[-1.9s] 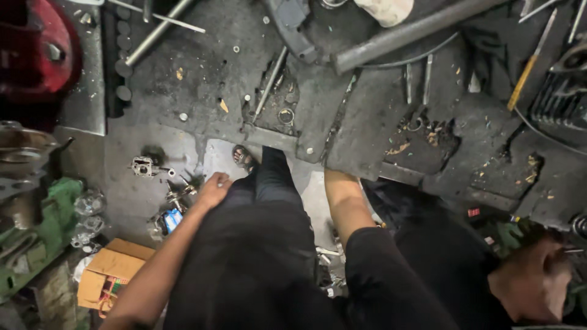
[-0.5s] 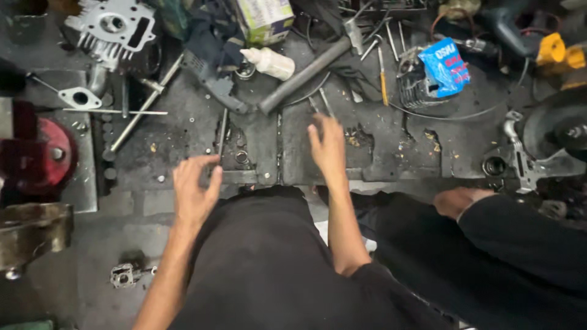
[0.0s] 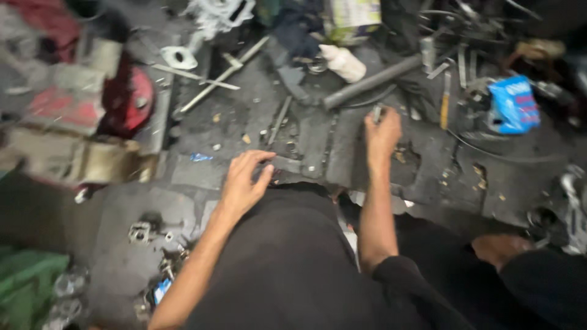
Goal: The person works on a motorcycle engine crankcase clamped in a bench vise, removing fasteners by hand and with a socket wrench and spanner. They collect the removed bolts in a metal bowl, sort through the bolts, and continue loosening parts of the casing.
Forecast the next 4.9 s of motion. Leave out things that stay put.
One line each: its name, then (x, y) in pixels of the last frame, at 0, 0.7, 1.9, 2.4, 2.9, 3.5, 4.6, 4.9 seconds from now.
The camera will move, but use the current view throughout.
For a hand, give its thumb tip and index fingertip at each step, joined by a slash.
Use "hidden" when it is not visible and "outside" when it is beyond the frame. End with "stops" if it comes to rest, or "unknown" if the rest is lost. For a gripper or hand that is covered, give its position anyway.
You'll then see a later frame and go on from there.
short steel threading tap: (376, 114) (243, 153) (204, 290) outside outside outside outside outside
short steel threading tap: (382, 114) (259, 158) (170, 224) hidden hidden hidden hidden hidden
left hand: (271, 168)/(270, 156) (231, 157)/(247, 159) (211, 311)/(206, 301) outside outside outside outside outside
right hand: (370, 116)/(382, 109) (271, 146)/(265, 136) (196, 274)/(189, 270) outside outside outside outside outside

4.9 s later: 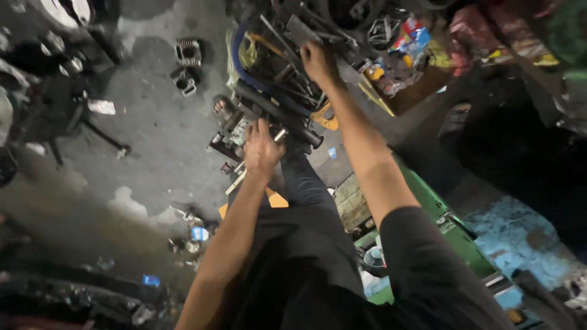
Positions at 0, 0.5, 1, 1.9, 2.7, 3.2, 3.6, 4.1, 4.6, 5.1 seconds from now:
long steel tap wrench: hidden hidden hidden (327, 235) (257, 152) (121, 310) outside outside outside outside
short steel threading tap: (279, 136) (284, 138) (287, 136) (209, 158) (214, 251) outside outside hidden hidden hidden
left hand: (281, 139)/(267, 121) (284, 139)/(271, 126) (289, 144)/(274, 127) (215, 160)/(209, 153) (214, 251)/(209, 240) outside outside outside outside outside

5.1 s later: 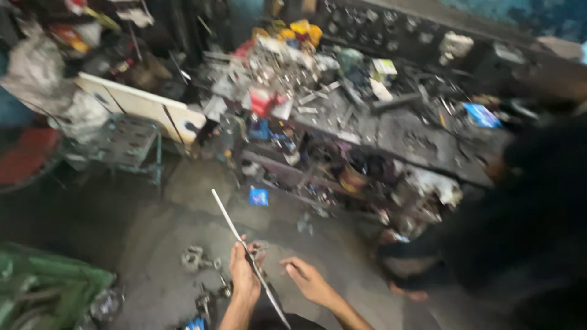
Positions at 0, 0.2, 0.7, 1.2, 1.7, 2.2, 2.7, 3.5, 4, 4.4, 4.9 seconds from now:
long steel tap wrench: (250, 258) (225, 191) (255, 24) (237, 28) (222, 116) (217, 112) (202, 129) (211, 207) (219, 191) (213, 215) (215, 211)
long thin metal rod: hidden (310, 92) (310, 92) (310, 92) (310, 92) (310, 92) (310, 92) (310, 92) (309, 95) (333, 105) (317, 75)
left hand: (237, 242)/(245, 235) (216, 170)/(225, 168) (257, 11)/(263, 19) (236, 14)/(241, 20) (214, 102)/(221, 105) (214, 98)/(222, 103) (197, 120)/(205, 131) (223, 205)/(219, 214) (232, 187)/(226, 194) (226, 211)/(226, 217) (225, 206)/(224, 212)
right hand: (288, 267)/(281, 263) (284, 224)/(279, 222) (295, 171)/(288, 170) (335, 88)/(331, 86) (274, 41)/(269, 37) (272, 48)/(270, 41) (350, 61)/(355, 61) (319, 108)/(324, 103) (324, 104)/(326, 103) (354, 105)/(356, 108) (391, 57)/(389, 60)

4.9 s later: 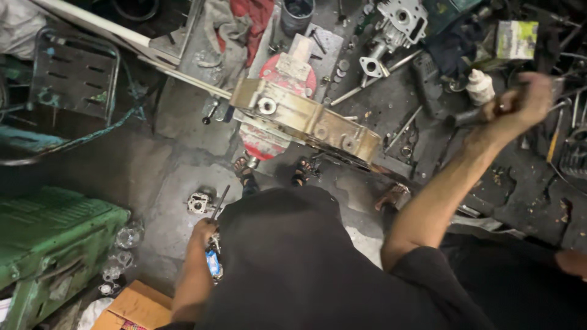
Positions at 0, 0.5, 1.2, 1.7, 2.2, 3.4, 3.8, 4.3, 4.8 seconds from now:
long steel tap wrench: (211, 223) (218, 213) (216, 218) (215, 216) (215, 211) (217, 214) (214, 212) (220, 223) (216, 222)
long thin metal rod: (373, 106) (322, 160) (248, 141) (282, 146) (286, 148) hidden (391, 97) (383, 125) (393, 106)
left hand: (222, 218)/(222, 221) (228, 213)/(229, 213) (233, 216)/(227, 214) (223, 217)/(222, 213) (222, 210)/(222, 205) (225, 211)/(225, 209) (223, 209)/(223, 211) (228, 221)/(226, 223) (230, 213)/(225, 221)
right hand: (546, 90)/(537, 87) (444, 256)/(401, 232) (370, 170)/(349, 181) (373, 229)/(350, 217) (301, 238)/(302, 229) (548, 121)/(516, 134) (458, 108)/(442, 117) (410, 137)/(424, 136) (423, 120)/(430, 121)

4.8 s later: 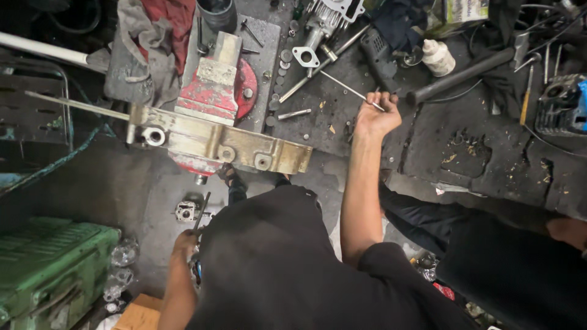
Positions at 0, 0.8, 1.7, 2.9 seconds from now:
long steel tap wrench: (194, 234) (210, 243) (59, 223) (155, 133)
long thin metal rod: (351, 90) (323, 77) (315, 76) (315, 76)
left hand: (207, 223)/(204, 231) (215, 242)/(216, 239) (42, 217)/(78, 202) (133, 144)/(136, 104)
right hand: (385, 100)/(393, 99) (361, 80)/(365, 71) (367, 79)/(380, 66) (297, 102)/(300, 91)

